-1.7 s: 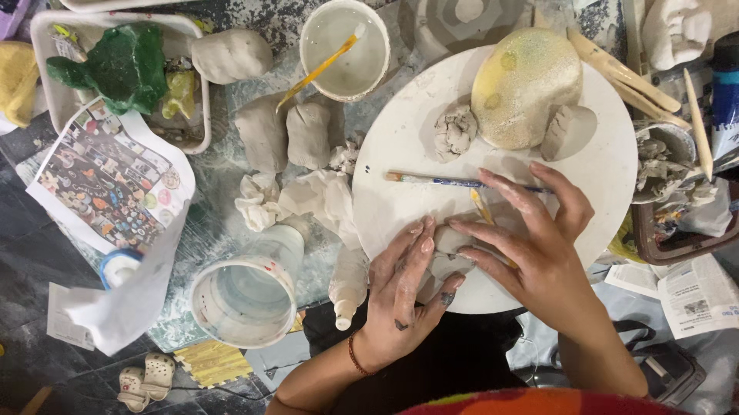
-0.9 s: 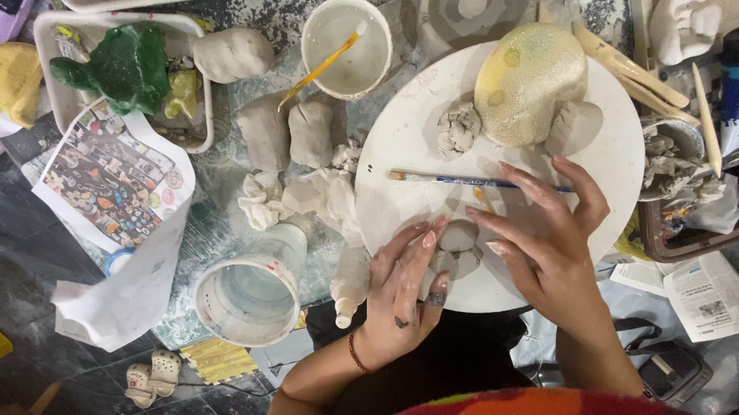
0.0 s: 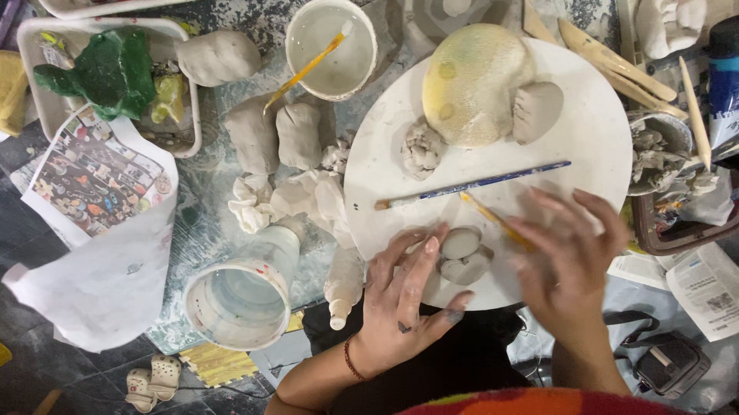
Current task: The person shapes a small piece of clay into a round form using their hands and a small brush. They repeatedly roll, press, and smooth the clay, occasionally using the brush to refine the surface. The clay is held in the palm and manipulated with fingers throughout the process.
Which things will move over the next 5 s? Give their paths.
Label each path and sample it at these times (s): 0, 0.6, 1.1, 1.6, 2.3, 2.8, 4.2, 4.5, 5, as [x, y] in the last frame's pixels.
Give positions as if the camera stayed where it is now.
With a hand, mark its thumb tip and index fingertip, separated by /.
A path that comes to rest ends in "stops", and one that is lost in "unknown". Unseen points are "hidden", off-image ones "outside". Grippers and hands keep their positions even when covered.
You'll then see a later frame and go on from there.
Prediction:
thin yellow sculpting tool: [497, 221] [493, 228] [551, 255] [542, 238] [539, 245] [530, 253] [528, 248] [517, 242] [525, 250]
small smooth oval clay piece: [461, 243] [450, 249] [430, 221] stops
left hand: [467, 295]/[430, 241] [448, 268]/[440, 238] [476, 293]/[438, 246] [458, 287]/[455, 256] [454, 284]/[449, 249] [454, 285]/[446, 245] stops
right hand: [498, 243]/[511, 217] [494, 236]/[511, 226] [555, 256]/[571, 255] [565, 245]/[562, 239] [554, 244]/[554, 234] [546, 251]/[546, 241] [534, 244]/[536, 235] [513, 233]/[521, 234] [532, 242]/[533, 237]

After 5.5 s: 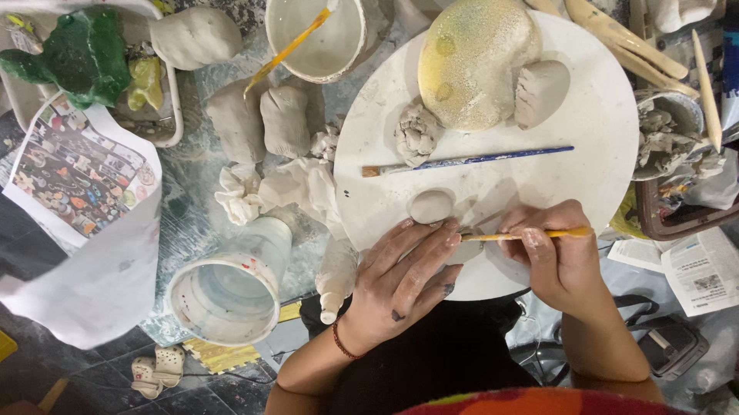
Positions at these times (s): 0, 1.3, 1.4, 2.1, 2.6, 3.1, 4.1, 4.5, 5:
thin yellow sculpting tool: [527, 235] [525, 235] [522, 237] [542, 250] [537, 258] [527, 261] [499, 246] [486, 241] [504, 255]
right hand: [529, 228]/[529, 223] [526, 230]/[527, 225] [520, 232]/[524, 229] [544, 245]/[552, 239] [533, 252]/[539, 247] [524, 259]/[536, 258] [518, 272]/[520, 244] [520, 263]/[504, 242] [520, 273]/[528, 258]

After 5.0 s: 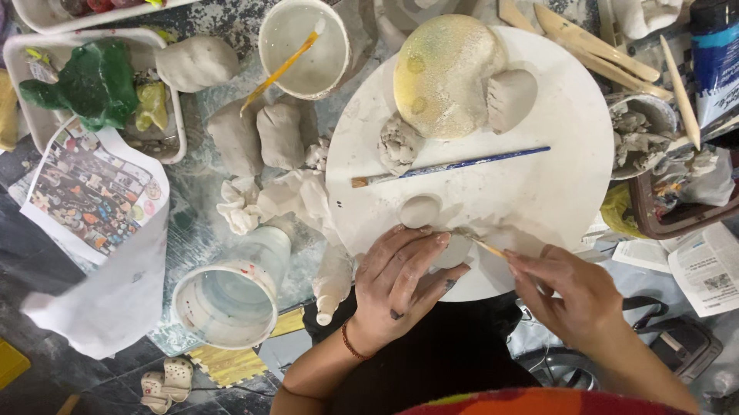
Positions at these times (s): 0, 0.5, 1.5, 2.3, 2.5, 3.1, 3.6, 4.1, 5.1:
thin yellow sculpting tool: [497, 251] [492, 253] [482, 250] [499, 259] [499, 264] [491, 259] [483, 252] [485, 250] [500, 272]
left hand: [459, 269]/[441, 237] [460, 270]/[442, 241] [463, 271]/[446, 242] [469, 281]/[448, 248] [456, 267]/[449, 240] [465, 270]/[448, 243] stops
right hand: [513, 269]/[518, 254] [506, 273]/[512, 253] [497, 283]/[498, 252] [511, 277]/[524, 262] [510, 281]/[519, 266] [502, 278]/[508, 259] [493, 280]/[500, 256] [496, 277]/[503, 257] [497, 280]/[511, 266]

